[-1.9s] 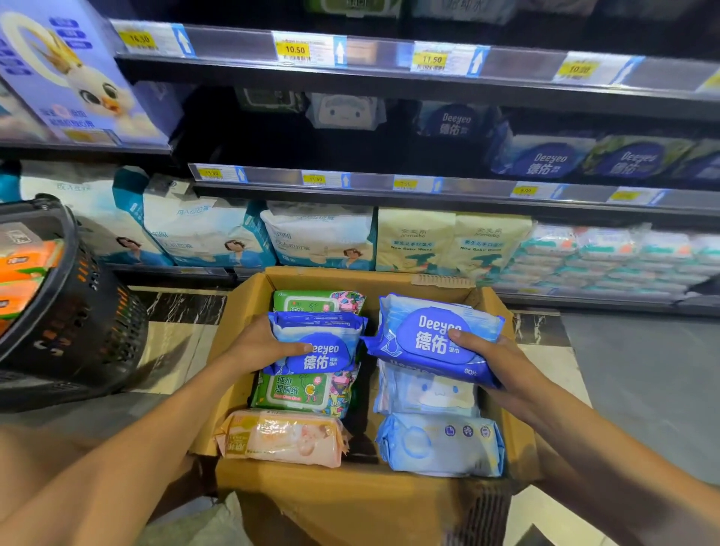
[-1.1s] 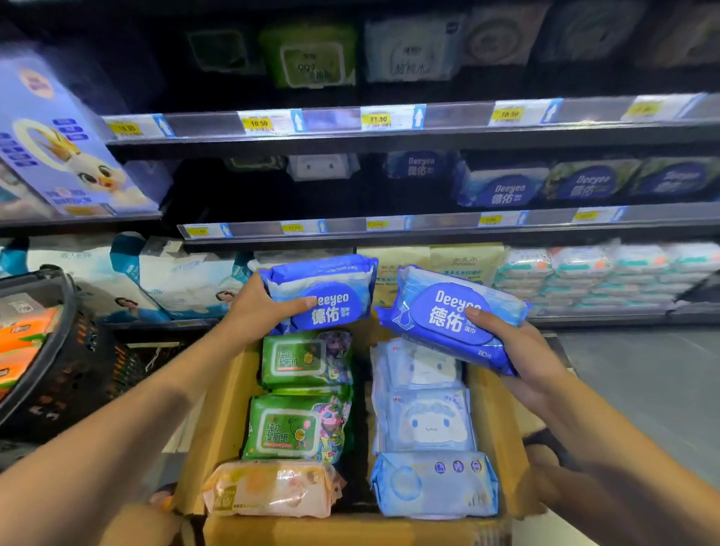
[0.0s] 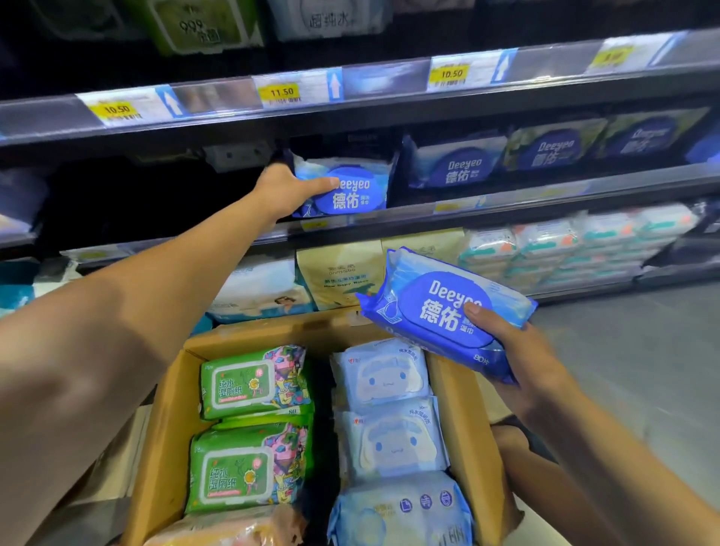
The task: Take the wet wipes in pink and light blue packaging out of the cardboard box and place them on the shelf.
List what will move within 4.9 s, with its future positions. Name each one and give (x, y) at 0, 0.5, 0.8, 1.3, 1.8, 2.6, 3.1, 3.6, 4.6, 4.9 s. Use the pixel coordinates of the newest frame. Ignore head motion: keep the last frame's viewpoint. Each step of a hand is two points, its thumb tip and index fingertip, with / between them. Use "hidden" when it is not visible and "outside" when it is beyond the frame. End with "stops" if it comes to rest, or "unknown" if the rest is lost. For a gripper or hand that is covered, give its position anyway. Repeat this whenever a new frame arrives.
dark blue Deeyeo wipes pack: (343, 187) (354, 190) (357, 190) (351, 181) (354, 170) (348, 153) stops
dark blue Deeyeo wipes pack: (450, 311) (447, 310) (450, 315) (453, 320) (458, 314) (456, 304) (449, 324) (374, 245) (356, 190) (353, 193)
left hand: (337, 178)/(311, 192) (338, 193)/(306, 204) (335, 216)/(339, 184) (372, 216)/(366, 192) (383, 202)/(365, 185) (372, 212)/(362, 196) (379, 261)/(379, 299) (334, 256)/(317, 234) (336, 207)/(299, 193) (331, 210)/(287, 182)
right hand: (467, 312)/(464, 295) (465, 313)/(463, 293) (464, 317)/(462, 298) (471, 322)/(467, 299) (477, 318)/(475, 294) (476, 308)/(472, 285) (470, 330)/(467, 310) (392, 253)/(404, 230) (382, 200)/(400, 176) (381, 204)/(402, 166)

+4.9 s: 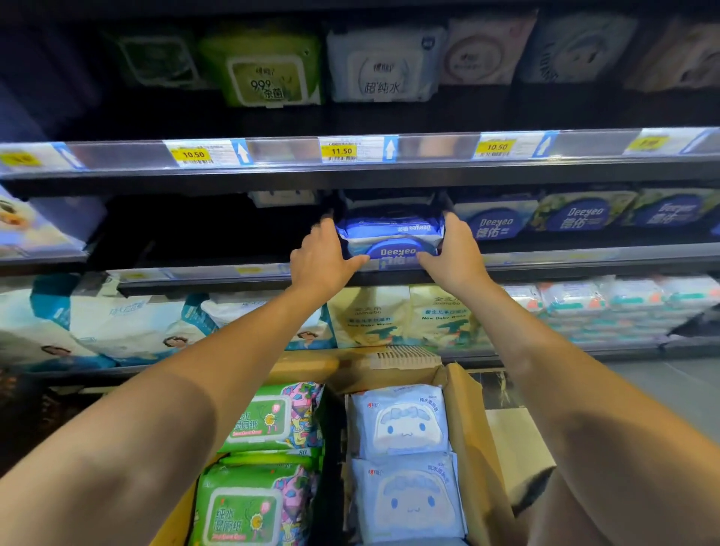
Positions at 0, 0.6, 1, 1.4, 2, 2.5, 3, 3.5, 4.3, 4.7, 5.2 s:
light blue Libang wipes pack: outside outside outside outside outside outside outside outside outside outside (401, 483)
left hand: (368, 255)/(328, 225) (366, 295)/(371, 253) (371, 291)/(374, 243) (367, 282)/(373, 236) (366, 281)/(374, 234) (365, 299)/(370, 246) (333, 331)/(338, 265) (242, 469)/(247, 385) outside/(296, 515) outside/(294, 512) outside/(238, 542)
right hand: (416, 254)/(439, 219) (400, 300)/(410, 259) (393, 298)/(402, 248) (387, 286)/(400, 239) (388, 282)/(401, 236) (395, 290)/(403, 248) (389, 310)/(387, 268) (353, 456)/(347, 400) outside/(383, 536) outside/(392, 543) (393, 509)/(394, 439)

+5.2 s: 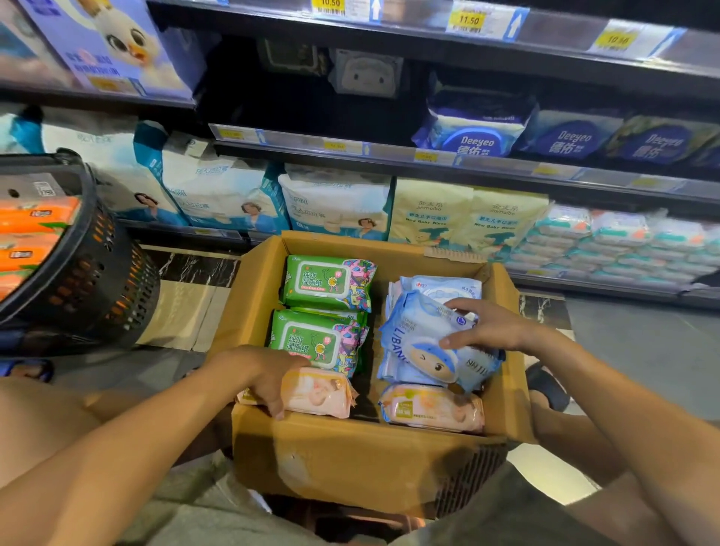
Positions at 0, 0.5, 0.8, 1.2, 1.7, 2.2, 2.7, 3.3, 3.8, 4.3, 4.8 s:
pink baby wipes pack: (306, 392) (306, 391) (313, 376) (318, 357) (323, 352) (318, 342) (322, 343) (330, 312) (378, 240) (566, 109) outside
light blue Libang wipes pack: (438, 343) (434, 316) (433, 315) (440, 312) (435, 313) (427, 308) (426, 309) (442, 272) (550, 199) outside outside
left hand: (276, 417)/(309, 356) (276, 410)/(303, 356) (298, 372)/(299, 339) (306, 333)/(291, 338) (306, 316)/(302, 330) (280, 303)/(293, 330) (315, 344)/(303, 336) (322, 309)/(308, 297) (369, 235)/(357, 223) (569, 97)/(545, 88) outside
right hand: (442, 344)/(443, 305) (430, 330)/(438, 283) (432, 333)/(438, 285) (452, 335)/(474, 281) (447, 322)/(463, 300) (437, 300)/(449, 301) (426, 308)/(445, 301) (452, 270)/(461, 265) (594, 204)/(589, 195) outside outside

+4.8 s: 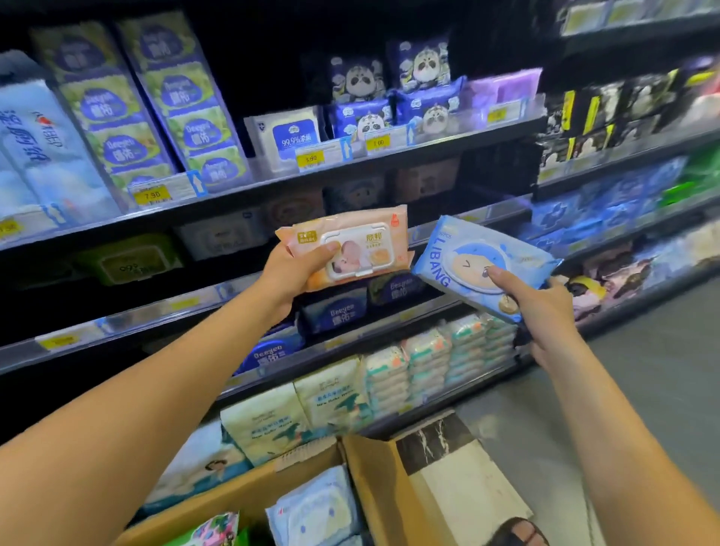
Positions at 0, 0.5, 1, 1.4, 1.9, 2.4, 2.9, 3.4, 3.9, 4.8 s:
pink baby wipes pack: (347, 247) (416, 193) (431, 201) (438, 203) (438, 200) (442, 193) (443, 190) (451, 191) stops
light blue Libang wipes pack: (485, 268) (515, 259) (517, 254) (509, 256) (512, 260) (523, 263) (519, 261) (505, 257) (454, 250) (373, 211)
left hand: (335, 248)/(329, 239) (423, 185)/(406, 187) (437, 195)/(418, 215) (433, 225)/(405, 219) (462, 230)/(450, 205) (474, 216)/(452, 198) (474, 209)/(447, 200) (454, 200)/(442, 215) (414, 239)/(417, 225) (339, 229)/(321, 212)
right hand: (491, 270)/(512, 264) (521, 260)/(544, 257) (522, 255)/(548, 254) (514, 253)/(540, 257) (517, 257)/(543, 259) (526, 262)/(553, 260) (523, 260)/(549, 260) (507, 257)/(533, 256) (462, 257)/(477, 244) (388, 226)/(406, 194)

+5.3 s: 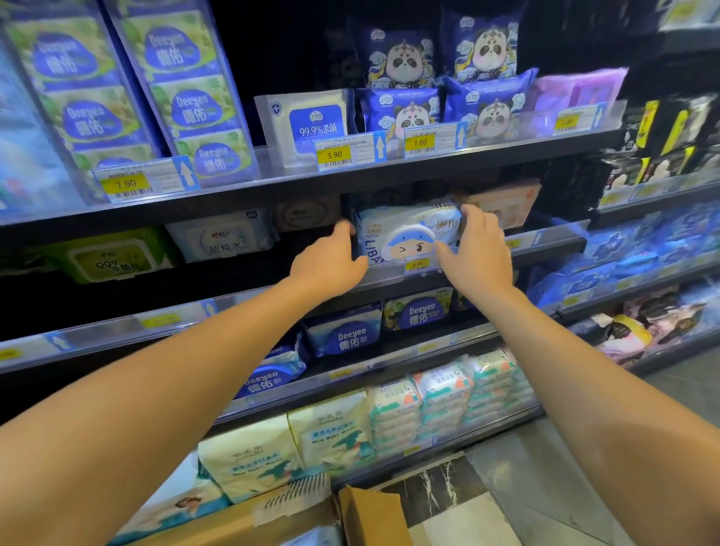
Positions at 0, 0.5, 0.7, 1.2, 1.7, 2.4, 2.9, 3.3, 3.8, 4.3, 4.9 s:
light blue Libang wipes pack: (407, 233) (406, 227) (405, 225) (401, 216) stops
left hand: (365, 257)/(351, 235) (404, 270)/(394, 245) (399, 258)/(396, 239) (385, 240)/(381, 241) (380, 247)/(372, 262) (241, 433)/(252, 373) outside outside outside outside outside
right hand: (437, 242)/(466, 208) (407, 259)/(412, 241) (410, 247)/(412, 238) (421, 234)/(422, 233) (408, 236)/(427, 237) (314, 396)/(324, 343) outside outside outside outside outside

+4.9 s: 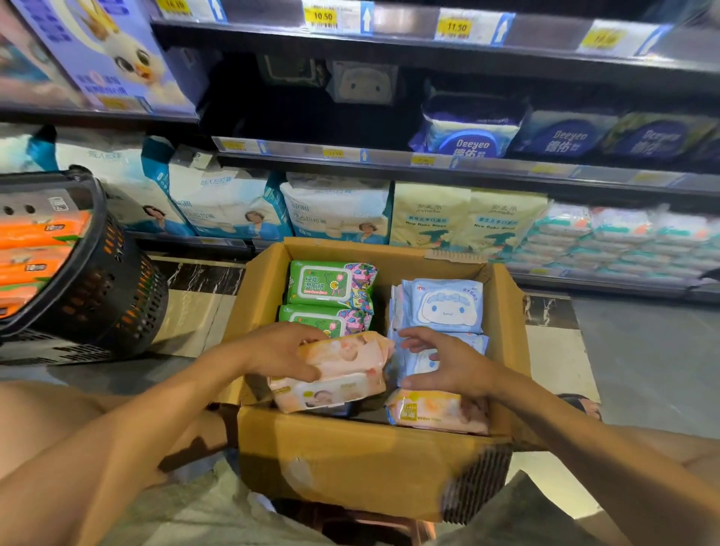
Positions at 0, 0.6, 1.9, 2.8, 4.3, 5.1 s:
pink baby wipes pack: (331, 371) (418, 341) (504, 288) (551, 277) outside outside
pink baby wipes pack: (438, 411) (438, 411) (435, 409) (438, 334) (536, 172) outside
left hand: (319, 377)/(331, 353) (396, 319)/(411, 306) (421, 400)/(386, 421) (412, 316)/(389, 331) (536, 175)/(517, 162) outside
right hand: (400, 385)/(398, 336) (436, 348)/(434, 313) (514, 291)/(521, 276) (560, 276)/(564, 265) outside outside

